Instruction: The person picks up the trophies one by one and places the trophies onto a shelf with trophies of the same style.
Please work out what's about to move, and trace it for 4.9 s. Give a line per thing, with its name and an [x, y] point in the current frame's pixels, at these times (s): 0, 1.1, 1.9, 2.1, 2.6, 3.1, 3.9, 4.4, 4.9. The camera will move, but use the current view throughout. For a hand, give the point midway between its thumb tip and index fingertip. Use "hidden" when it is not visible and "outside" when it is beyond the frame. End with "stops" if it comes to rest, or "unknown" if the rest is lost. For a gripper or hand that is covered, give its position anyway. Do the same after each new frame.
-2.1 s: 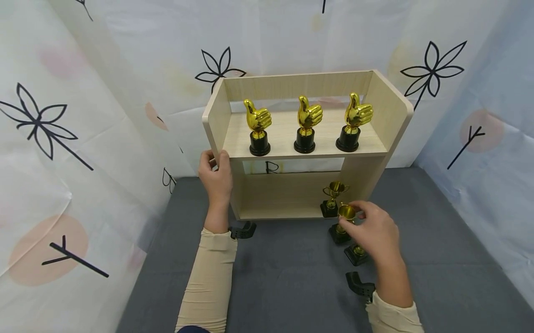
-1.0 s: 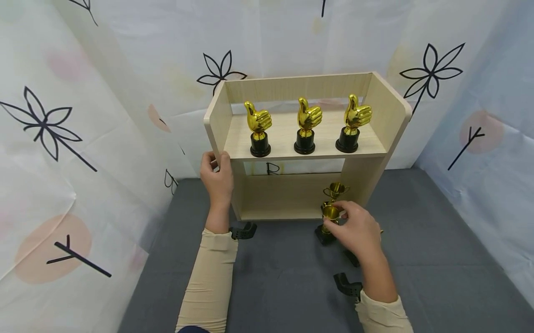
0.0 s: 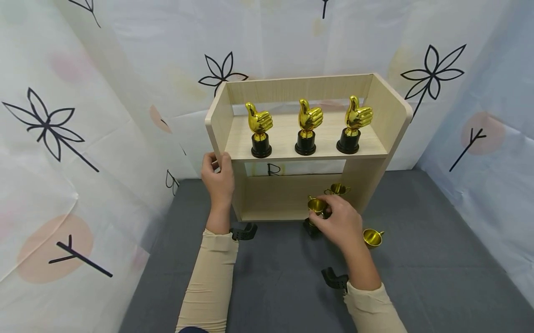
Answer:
small gold cup trophy with black base: [315, 216] [306, 211] [305, 210] [305, 210] [304, 209] [303, 207] [300, 204] stops
right hand: [314, 207] [305, 203] [304, 201] [303, 201] [303, 200] [302, 198] [299, 195] stops

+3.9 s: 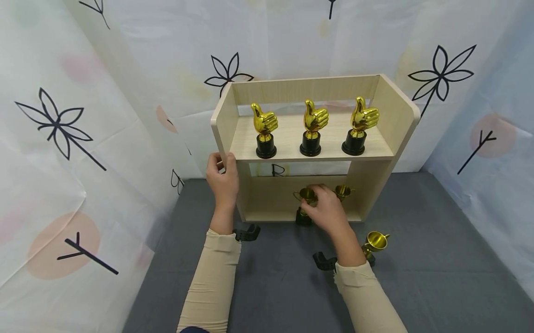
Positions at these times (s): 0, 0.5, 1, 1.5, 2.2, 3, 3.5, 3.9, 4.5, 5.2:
right hand: [304, 196] [302, 193] [301, 193] [303, 193] [307, 192] [321, 192] [331, 200] [337, 206] [349, 218] [365, 237]

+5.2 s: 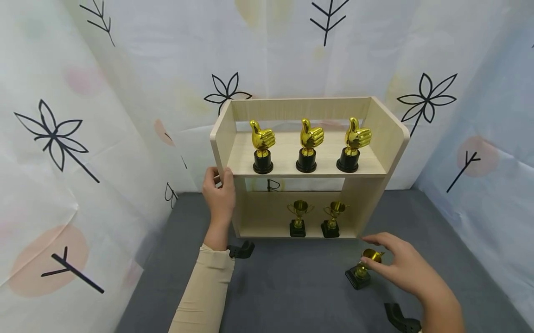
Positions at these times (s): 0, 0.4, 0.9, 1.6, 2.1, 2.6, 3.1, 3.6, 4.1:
small gold cup trophy with black base: [364, 268] [364, 269] [363, 269] [358, 268] [341, 263] [323, 263] [310, 260] [302, 256] [292, 249]
right hand: [360, 252] [367, 263] [367, 262] [358, 261] [340, 255] [321, 255] [308, 251] [300, 247] [291, 239]

